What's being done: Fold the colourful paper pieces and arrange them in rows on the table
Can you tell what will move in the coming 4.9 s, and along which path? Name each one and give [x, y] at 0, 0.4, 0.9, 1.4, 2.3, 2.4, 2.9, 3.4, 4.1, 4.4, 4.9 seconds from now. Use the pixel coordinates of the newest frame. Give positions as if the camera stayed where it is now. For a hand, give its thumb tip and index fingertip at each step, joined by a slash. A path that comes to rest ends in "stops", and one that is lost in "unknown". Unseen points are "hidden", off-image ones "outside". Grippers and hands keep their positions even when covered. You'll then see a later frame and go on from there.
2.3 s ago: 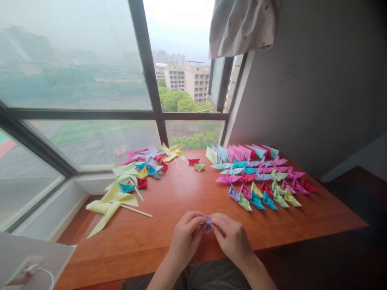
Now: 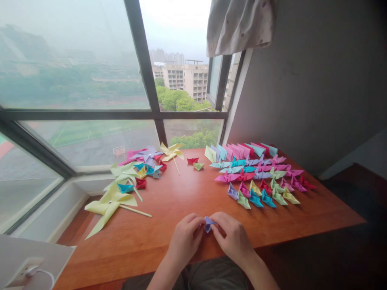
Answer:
purple paper boat: [208, 224] [207, 226] [207, 218] [209, 218] [304, 197] [303, 196] [302, 195] [301, 194] [265, 203] [212, 223] [211, 221]
left hand: [202, 227]/[208, 228] [201, 225]/[205, 228] [194, 217]/[196, 220] [197, 218]/[201, 217] [200, 219]/[203, 217] [199, 219]/[203, 217] [200, 220]/[204, 217] [200, 220]/[204, 218] [201, 219]/[203, 218] [204, 222]/[207, 221] [203, 223]/[207, 224]
right hand: [215, 225]/[209, 224] [213, 225]/[208, 227] [223, 220]/[218, 223] [224, 222]/[219, 223] [313, 208]/[314, 205] [312, 207]/[312, 204] [309, 205]/[310, 202] [309, 204]/[309, 201] [279, 213]/[276, 209] [225, 227]/[219, 227] [221, 224]/[215, 225]

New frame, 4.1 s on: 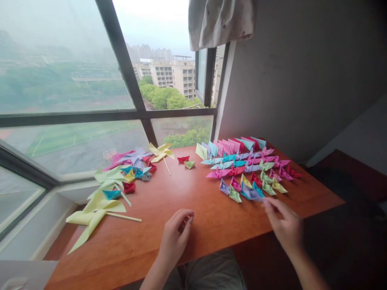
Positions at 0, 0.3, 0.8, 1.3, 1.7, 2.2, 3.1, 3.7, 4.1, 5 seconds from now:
purple paper boat: [255, 196] [204, 222] [202, 220] [205, 218] [202, 224] [201, 225] [203, 220] stops
left hand: [192, 219]/[195, 218] [195, 222]/[198, 221] [194, 222]/[199, 223] [191, 219]/[193, 223] [195, 223]/[198, 226] [195, 223]/[200, 225] [193, 220]/[196, 220] [195, 222]/[198, 222] [191, 219]/[196, 217] [196, 223]/[199, 218]
right hand: [267, 205]/[264, 201] [216, 225]/[211, 225] [213, 222]/[207, 223] [221, 217]/[218, 220] [213, 222]/[208, 222] [209, 224]/[204, 223] [215, 222]/[210, 224] [220, 222]/[216, 224] [219, 220]/[216, 221] [218, 223]/[212, 218]

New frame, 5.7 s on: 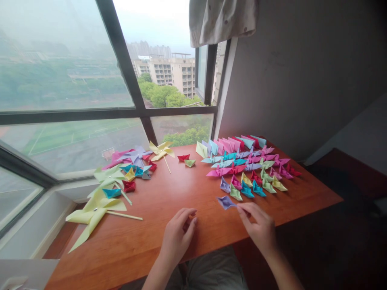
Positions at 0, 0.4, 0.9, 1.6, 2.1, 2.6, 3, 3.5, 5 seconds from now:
purple paper boat: [226, 202] [296, 185] [289, 182] [289, 182] [289, 182] [290, 182] [289, 182] [289, 181] [287, 183]
right hand: [243, 210]/[238, 208] [306, 192]/[306, 190] [298, 190]/[297, 189] [297, 190]/[296, 189] [299, 189]/[298, 188] [298, 190]/[297, 188] [298, 190]/[297, 188] [297, 190]/[296, 188] [297, 192]/[299, 189]

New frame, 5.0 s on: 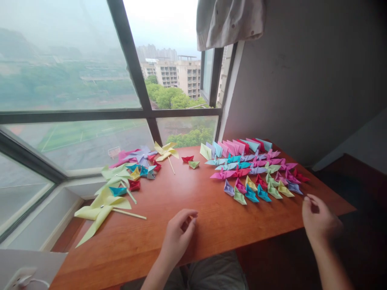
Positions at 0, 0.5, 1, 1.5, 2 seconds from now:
light blue paper boat: [151, 172] [151, 172] [152, 172] [169, 187] [196, 211]
left hand: [194, 219]/[198, 216] [144, 182]/[144, 178] [151, 172]/[150, 172] [167, 185]/[167, 178] [192, 211]/[194, 203]
right hand: [305, 198]/[307, 195] [222, 214]/[217, 212] [220, 214]/[214, 213] [217, 216]/[211, 214] [204, 224]/[199, 217]

